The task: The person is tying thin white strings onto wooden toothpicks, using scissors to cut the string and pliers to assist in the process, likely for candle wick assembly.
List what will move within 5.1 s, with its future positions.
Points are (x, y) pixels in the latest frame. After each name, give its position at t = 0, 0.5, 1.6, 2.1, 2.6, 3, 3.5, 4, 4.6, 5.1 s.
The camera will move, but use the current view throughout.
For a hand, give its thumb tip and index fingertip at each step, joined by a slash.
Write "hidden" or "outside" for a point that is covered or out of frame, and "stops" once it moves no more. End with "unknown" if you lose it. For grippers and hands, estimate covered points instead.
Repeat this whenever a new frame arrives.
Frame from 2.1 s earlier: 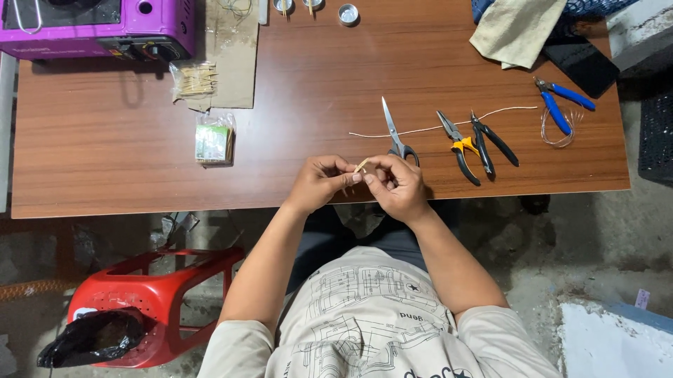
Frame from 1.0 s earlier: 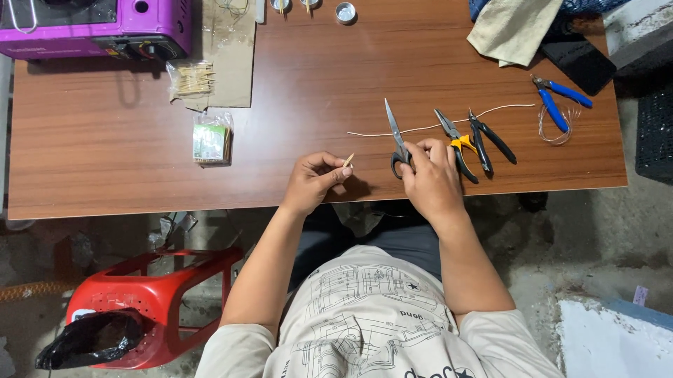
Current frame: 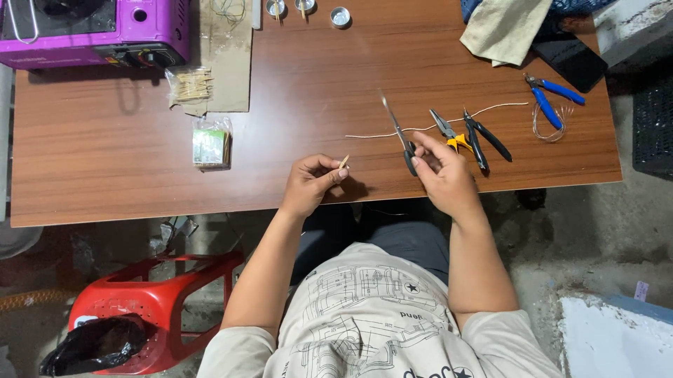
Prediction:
tied wooden toothpicks: (343, 164) (339, 147) (344, 119) (343, 118) (346, 120) stops
black-handled scissors: (404, 142) (396, 166) (370, 152) (373, 156) (371, 149) (372, 149) (384, 147) (393, 136) (398, 131) (398, 131)
left hand: (349, 171)/(343, 166) (341, 150)/(335, 147) (346, 124)/(342, 121) (348, 125)/(342, 122) (350, 126)/(344, 123) (349, 126)/(344, 123) (349, 126)/(343, 123) (349, 126)/(344, 123) (350, 128)/(345, 125) (352, 131)/(347, 126)
right hand: (414, 161)/(416, 135) (396, 197)/(378, 171) (368, 172)/(357, 166) (375, 176)/(361, 173) (368, 167)/(359, 164) (367, 168)/(359, 167) (367, 175)/(369, 157) (395, 161)/(396, 143) (449, 163)/(460, 141) (453, 150)/(466, 125)

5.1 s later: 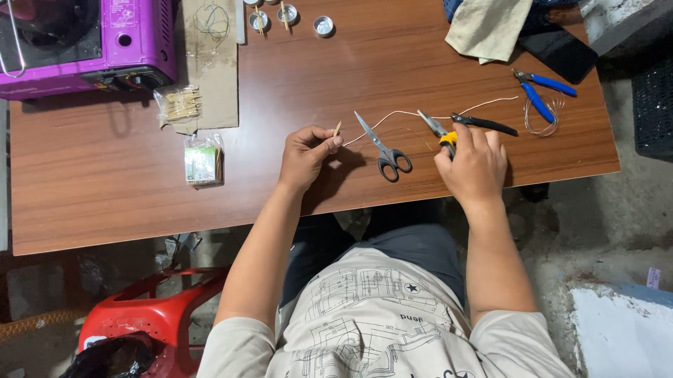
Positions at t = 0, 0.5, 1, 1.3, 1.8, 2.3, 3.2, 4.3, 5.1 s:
tied wooden toothpicks: (338, 130) (332, 135) (337, 139) (339, 140) (342, 140) (343, 141) (337, 143) (347, 150) (341, 161)
yellow and black needle-nose pliers: (447, 139) (396, 168) (372, 176) (371, 174) (372, 173) (372, 174) (372, 175) (375, 177) (371, 184)
left hand: (343, 139)/(337, 135) (340, 143)/(333, 139) (345, 147)/(338, 143) (347, 149)/(340, 144) (351, 149)/(344, 143) (349, 149)/(344, 144) (333, 136)/(332, 127) (353, 178)/(354, 167) (349, 180)/(350, 174)
right hand: (445, 152)/(456, 126) (395, 178)/(386, 163) (372, 182)/(369, 169) (371, 181)/(367, 166) (372, 179)/(369, 166) (370, 180)/(366, 172) (368, 178)/(363, 173) (373, 181)/(369, 164) (366, 188)/(365, 172)

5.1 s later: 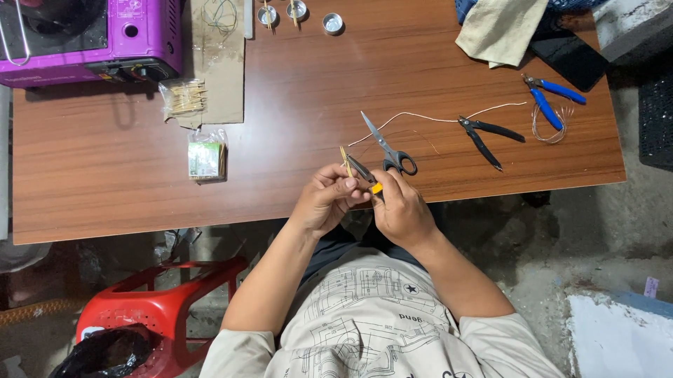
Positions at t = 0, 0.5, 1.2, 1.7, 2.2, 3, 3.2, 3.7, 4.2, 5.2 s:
tied wooden toothpicks: (346, 162) (335, 162) (334, 160) (341, 157) (339, 168) (331, 174) (331, 175) (322, 184) (331, 179) (352, 172)
yellow and black needle-nose pliers: (375, 187) (367, 193) (366, 195) (372, 190) (368, 191) (364, 199) (364, 201) (358, 206) (368, 204) (381, 196)
left hand: (353, 182)/(355, 175) (328, 162)/(333, 167) (329, 152)/(329, 145) (345, 175)/(348, 166) (349, 187)/(352, 179) (341, 192)/(345, 188) (340, 190)/(338, 186) (309, 171)/(313, 173) (322, 170)/(323, 159) (353, 184)/(358, 186)
right hand: (370, 190)/(370, 174) (362, 194)/(352, 187) (360, 197)/(352, 191) (369, 192)/(359, 184) (363, 194)/(360, 183) (360, 201)/(354, 192) (357, 200)/(353, 190) (355, 212)/(346, 203) (363, 207)/(357, 198) (378, 201)/(375, 188)

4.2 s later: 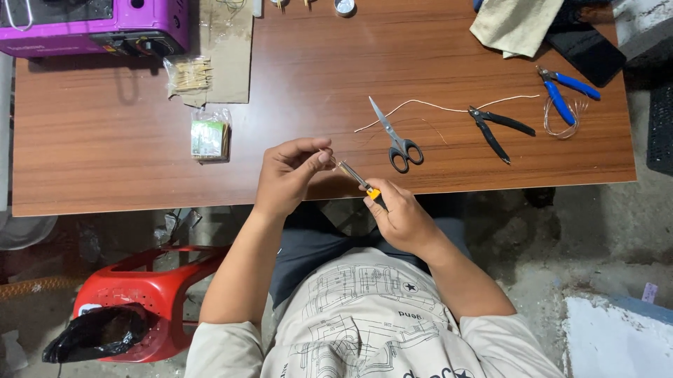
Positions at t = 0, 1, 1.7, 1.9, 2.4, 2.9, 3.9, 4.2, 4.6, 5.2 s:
tied wooden toothpicks: (336, 165) (358, 160) (353, 165) (350, 167) (350, 164) (346, 164) (352, 161) (347, 165) stops
yellow and black needle-nose pliers: (372, 192) (388, 184) (384, 192) (381, 196) (381, 191) (381, 192) (384, 189) (381, 193) stops
left hand: (327, 155)/(329, 144) (358, 172)/(363, 174) (347, 161)/(347, 162) (342, 156)/(342, 158) (339, 158)/(340, 146) (343, 151)/(335, 145) (361, 179)/(349, 169) (343, 165)/(332, 177) (336, 154)/(325, 139) (335, 150)/(331, 145)
right hand: (367, 195)/(361, 186) (383, 190)/(380, 176) (378, 194)/(367, 187) (377, 202)/(365, 197) (376, 195)/(365, 189) (375, 197)/(365, 190) (377, 192)/(372, 179) (375, 195)/(366, 188) (372, 196)/(363, 191) (372, 193)/(364, 185)

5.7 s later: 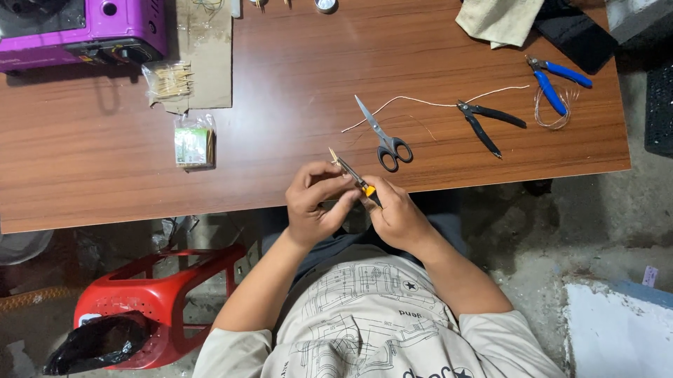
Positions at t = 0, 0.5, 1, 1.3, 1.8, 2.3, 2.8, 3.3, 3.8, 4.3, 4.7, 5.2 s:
tied wooden toothpicks: (335, 159) (338, 163) (331, 170) (329, 163) (332, 147) (340, 140) (349, 152) (344, 150) (342, 148) (349, 154) stops
yellow and black needle-nose pliers: (369, 190) (370, 190) (364, 196) (363, 193) (427, 136) stops
left hand: (355, 191)/(350, 177) (350, 177)/(349, 179) (320, 160)/(323, 161) (322, 157)/(324, 157) (339, 153)/(336, 148) (346, 151)/(344, 144) (348, 155)/(348, 150) stops
right hand: (364, 193)/(358, 182) (363, 194)/(361, 181) (358, 200)/(350, 192) (360, 199)/(351, 186) (422, 144)/(430, 120) (416, 145)/(424, 122) (355, 153)/(351, 143) (350, 156)/(344, 148) (345, 159)/(343, 149) (352, 153)/(348, 147) (354, 148)/(348, 146) (351, 146)/(346, 146)

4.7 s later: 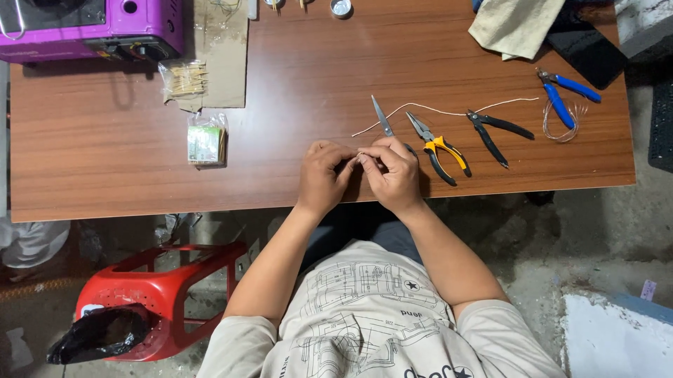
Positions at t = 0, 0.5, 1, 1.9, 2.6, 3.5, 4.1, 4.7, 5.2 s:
tied wooden toothpicks: (357, 156) (356, 156) (356, 159) (355, 156) (359, 161) (350, 150) (350, 51) (340, 6) (338, 3)
left hand: (357, 160)/(358, 155) (356, 159)/(356, 157) (356, 161)/(357, 158) (354, 161)/(356, 158) (355, 162)/(355, 161) (346, 160)/(333, 155) (356, 166)/(340, 153) (355, 170)/(345, 163) (353, 170)/(344, 166)
right hand: (364, 153)/(358, 151) (361, 151)/(356, 151) (360, 150)/(358, 153) (362, 151)/(359, 147) (363, 149)/(362, 154) (354, 159)/(349, 158) (355, 62)/(350, 66) (347, 15)/(355, 15) (336, 11)/(363, 2)

